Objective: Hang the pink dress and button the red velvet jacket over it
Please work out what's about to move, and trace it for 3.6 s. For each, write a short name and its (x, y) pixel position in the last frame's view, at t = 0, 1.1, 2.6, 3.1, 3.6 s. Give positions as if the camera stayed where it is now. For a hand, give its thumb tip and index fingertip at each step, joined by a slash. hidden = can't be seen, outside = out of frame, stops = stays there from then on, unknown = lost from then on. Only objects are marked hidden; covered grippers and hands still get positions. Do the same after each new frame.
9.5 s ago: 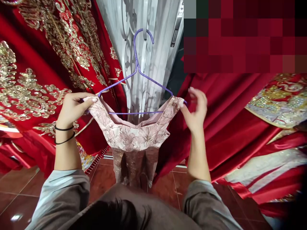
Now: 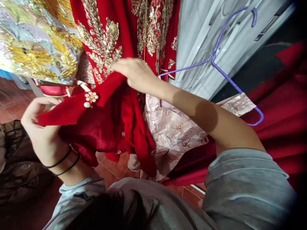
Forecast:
red velvet jacket: (110, 121) (120, 111) (151, 122) (150, 121) (147, 119)
left hand: (65, 106)/(61, 96) (99, 95)/(104, 95) (181, 83)/(166, 84) (165, 86)/(170, 78) (167, 84)/(167, 77)
right hand: (130, 77)/(117, 81) (135, 73)/(137, 74) (242, 70)/(230, 75) (184, 112)/(184, 113) (166, 102)/(163, 105)

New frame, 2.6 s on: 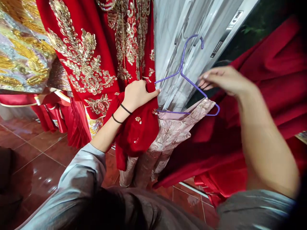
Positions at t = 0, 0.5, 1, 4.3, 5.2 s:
pink brocade dress: (169, 135) (169, 135) (169, 135) (169, 135) (177, 142)
red velvet jacket: (134, 128) (134, 126) (131, 125) (140, 126) (145, 112)
left hand: (157, 91)/(145, 92) (145, 93)/(148, 86) (147, 92)/(146, 85) (156, 93)/(145, 86) (200, 114)/(194, 111)
right hand: (201, 81)/(194, 85) (163, 116)/(163, 117) (147, 108)/(145, 111) (209, 106)/(203, 108) (303, 74)/(293, 79)

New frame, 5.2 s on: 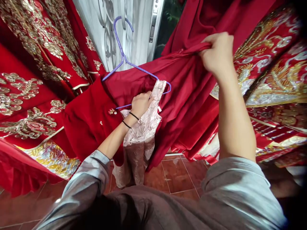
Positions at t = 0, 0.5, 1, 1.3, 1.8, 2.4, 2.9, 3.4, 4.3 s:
pink brocade dress: (144, 130) (116, 153) stops
red velvet jacket: (106, 112) (115, 113) (114, 114) (117, 114) (121, 117) (123, 113) (120, 110) (126, 118) (126, 119)
right hand: (201, 51)/(198, 55) (134, 130)/(137, 131) (173, 103)/(171, 106) (165, 111)/(166, 117) (166, 93)/(162, 101) (131, 126)/(136, 117) (127, 131)/(129, 122) (109, 144)/(108, 132) (151, 140)/(152, 147)

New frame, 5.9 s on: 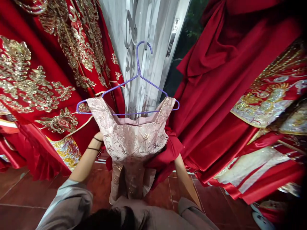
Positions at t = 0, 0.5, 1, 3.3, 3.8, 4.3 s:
pink brocade dress: (135, 142) (135, 139) (134, 137) (138, 157) (136, 161) (133, 150)

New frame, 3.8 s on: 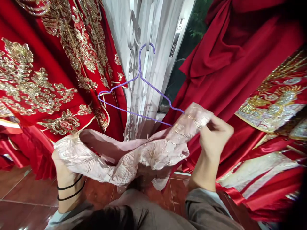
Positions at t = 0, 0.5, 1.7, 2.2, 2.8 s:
pink brocade dress: (137, 163) (133, 151) (134, 136) (132, 136) (132, 134)
right hand: (195, 119)/(194, 119) (180, 113)/(184, 111) (177, 103)/(179, 101) (170, 104)/(170, 102) (169, 96)/(166, 97)

